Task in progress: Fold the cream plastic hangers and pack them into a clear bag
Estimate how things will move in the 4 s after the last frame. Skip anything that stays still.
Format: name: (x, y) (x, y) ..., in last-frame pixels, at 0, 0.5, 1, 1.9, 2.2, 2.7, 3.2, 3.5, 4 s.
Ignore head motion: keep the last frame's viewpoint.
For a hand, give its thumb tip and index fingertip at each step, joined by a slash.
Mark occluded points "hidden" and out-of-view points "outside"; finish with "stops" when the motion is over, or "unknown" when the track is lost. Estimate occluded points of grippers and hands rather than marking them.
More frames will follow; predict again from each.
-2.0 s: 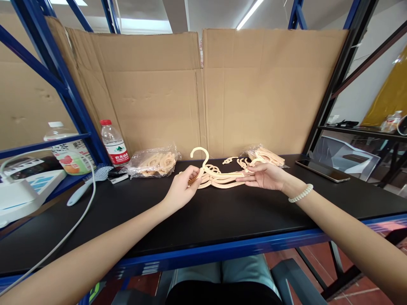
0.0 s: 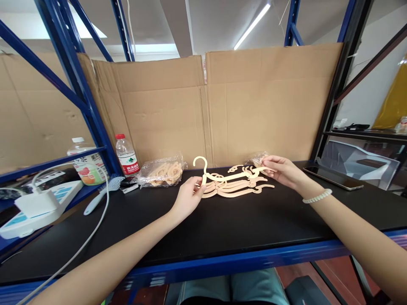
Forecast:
cream plastic hanger: (206, 176) (216, 189) stops
small cream hanger extension: (261, 169) (273, 198) (265, 190) hidden hidden hidden hidden hidden hidden
left hand: (206, 186)/(206, 183) (208, 201)/(207, 199) (209, 200)/(210, 200) (200, 198)/(206, 198) (197, 194)/(205, 193) (203, 195)/(208, 184) (209, 195)/(205, 183) (210, 196)/(207, 183) (211, 198)/(207, 184)
right hand: (263, 162)/(263, 163) (270, 202)/(270, 199) (267, 192)/(269, 192) (265, 184)/(265, 187) (266, 180)/(264, 182) (237, 189)/(234, 180) (233, 197)/(231, 181) (235, 196)/(231, 180) unknown

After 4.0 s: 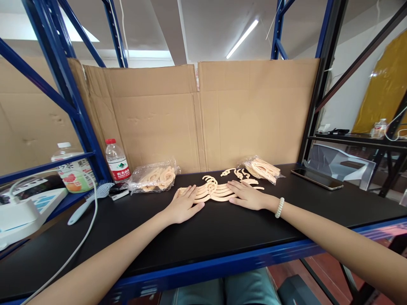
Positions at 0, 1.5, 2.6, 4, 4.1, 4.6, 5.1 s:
small cream hanger extension: hidden hidden hidden hidden (242, 165) (183, 186) (179, 179)
left hand: (204, 203)/(201, 189) (200, 202)/(199, 189) (191, 189)/(193, 185) (186, 188)/(190, 183) (188, 189)/(192, 184) (206, 189)/(205, 188) (194, 181)/(190, 187)

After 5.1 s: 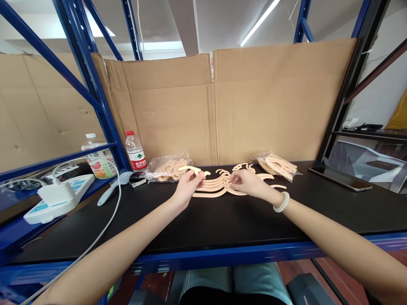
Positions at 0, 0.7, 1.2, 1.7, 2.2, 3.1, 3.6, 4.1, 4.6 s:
cream plastic hanger: (226, 189) (229, 181) (238, 173) (244, 174) (240, 176) (242, 172) (240, 174) (239, 173) (240, 170)
small cream hanger extension: (277, 186) (279, 185) (286, 182) (280, 180) hidden hidden hidden (286, 185) (290, 189)
small cream hanger extension: (193, 169) (193, 171) (195, 175) (197, 169) (208, 166) (195, 172) (191, 173) (188, 177) (190, 179)
left hand: (208, 172)/(204, 178) (207, 176)/(200, 176) (207, 182)/(204, 182) (203, 183)/(200, 182) (208, 182)/(205, 178) (206, 182)/(203, 181) (204, 187)/(198, 184) (206, 185)/(198, 184) (202, 180)/(201, 180)
right hand: (230, 186)/(231, 184) (232, 183)/(234, 179) (241, 176)/(241, 176) (247, 172)/(248, 177) (237, 174)/(243, 178) (242, 170)/(242, 170) (239, 174)/(240, 175) (236, 174)/(238, 176) (239, 166)/(241, 170)

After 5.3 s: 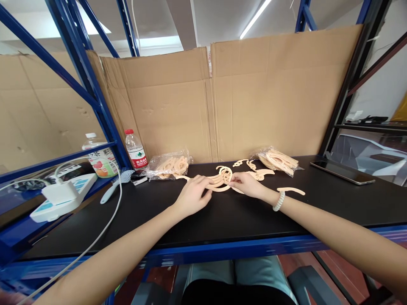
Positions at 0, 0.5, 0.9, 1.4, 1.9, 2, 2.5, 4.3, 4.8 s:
stack of cream plastic hangers: (223, 178) (224, 177) (221, 170) stops
small cream hanger extension: (184, 178) (178, 191) stops
black smartphone: (342, 173) (342, 173) (342, 173) (342, 173) (344, 168) (348, 164) (344, 160) (340, 172) (345, 171)
left hand: (209, 191)/(214, 187) (210, 196)/(215, 199) (209, 197)/(214, 199) (210, 195)/(215, 196) (210, 195)/(214, 196) (209, 195)/(214, 196) (209, 195)/(213, 196) (210, 193)/(214, 195) (212, 191)/(216, 192)
right hand: (227, 183)/(231, 186) (236, 180)/(229, 176) (228, 175)/(225, 171) unknown

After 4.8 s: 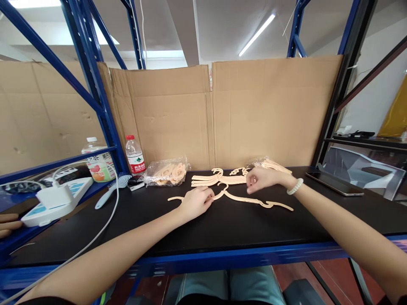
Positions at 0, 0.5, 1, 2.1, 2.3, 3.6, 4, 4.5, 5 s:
cream plastic hanger: (219, 180) (219, 180) (219, 180) hidden hidden (235, 163) (238, 167) (245, 171) (243, 174)
small cream hanger extension: (279, 204) (273, 191) (272, 191) (272, 191) (272, 191) (272, 191) (272, 191) hidden hidden
small cream hanger extension: hidden hidden (251, 168) (218, 166) (201, 179) (190, 168) (190, 176) (190, 174) (193, 172)
left hand: (209, 199)/(213, 200) (209, 197)/(209, 197) (205, 192)/(206, 193) (215, 188)/(216, 182) (211, 183)/(209, 187) (201, 176)/(200, 176) (205, 180)/(203, 181) (204, 182)/(202, 180) (206, 184)/(201, 182)
right hand: (249, 192)/(251, 188) (256, 194)/(255, 192) (252, 172)/(249, 174) (227, 169)/(225, 166) (211, 191)/(207, 187) (246, 177)/(235, 168) (240, 174)/(246, 180) (238, 176)/(247, 188) (238, 181)/(246, 190)

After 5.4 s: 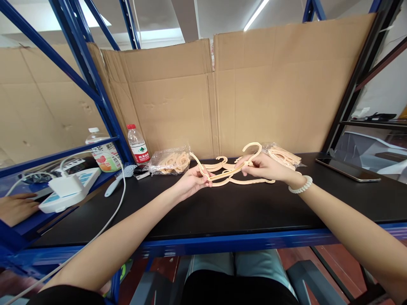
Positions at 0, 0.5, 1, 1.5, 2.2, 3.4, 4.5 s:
cream plastic hanger: (247, 164) (244, 166) (240, 162) (239, 160) (235, 168) (230, 182) (228, 180)
small cream hanger extension: (199, 164) (198, 166) (190, 166) (186, 163) (189, 184) (188, 187) (191, 183)
left hand: (212, 178)/(206, 177) (212, 182)/(204, 178) (209, 173)/(201, 173) (207, 167)/(199, 169) (197, 172)/(195, 168) (220, 201)/(223, 182) (219, 195)/(216, 179)
right hand: (242, 169)/(237, 172) (239, 172)/(234, 174) (235, 166)/(234, 169) (234, 166)/(240, 166) (233, 169)/(239, 175) (253, 191)/(247, 184) (249, 185)/(250, 183)

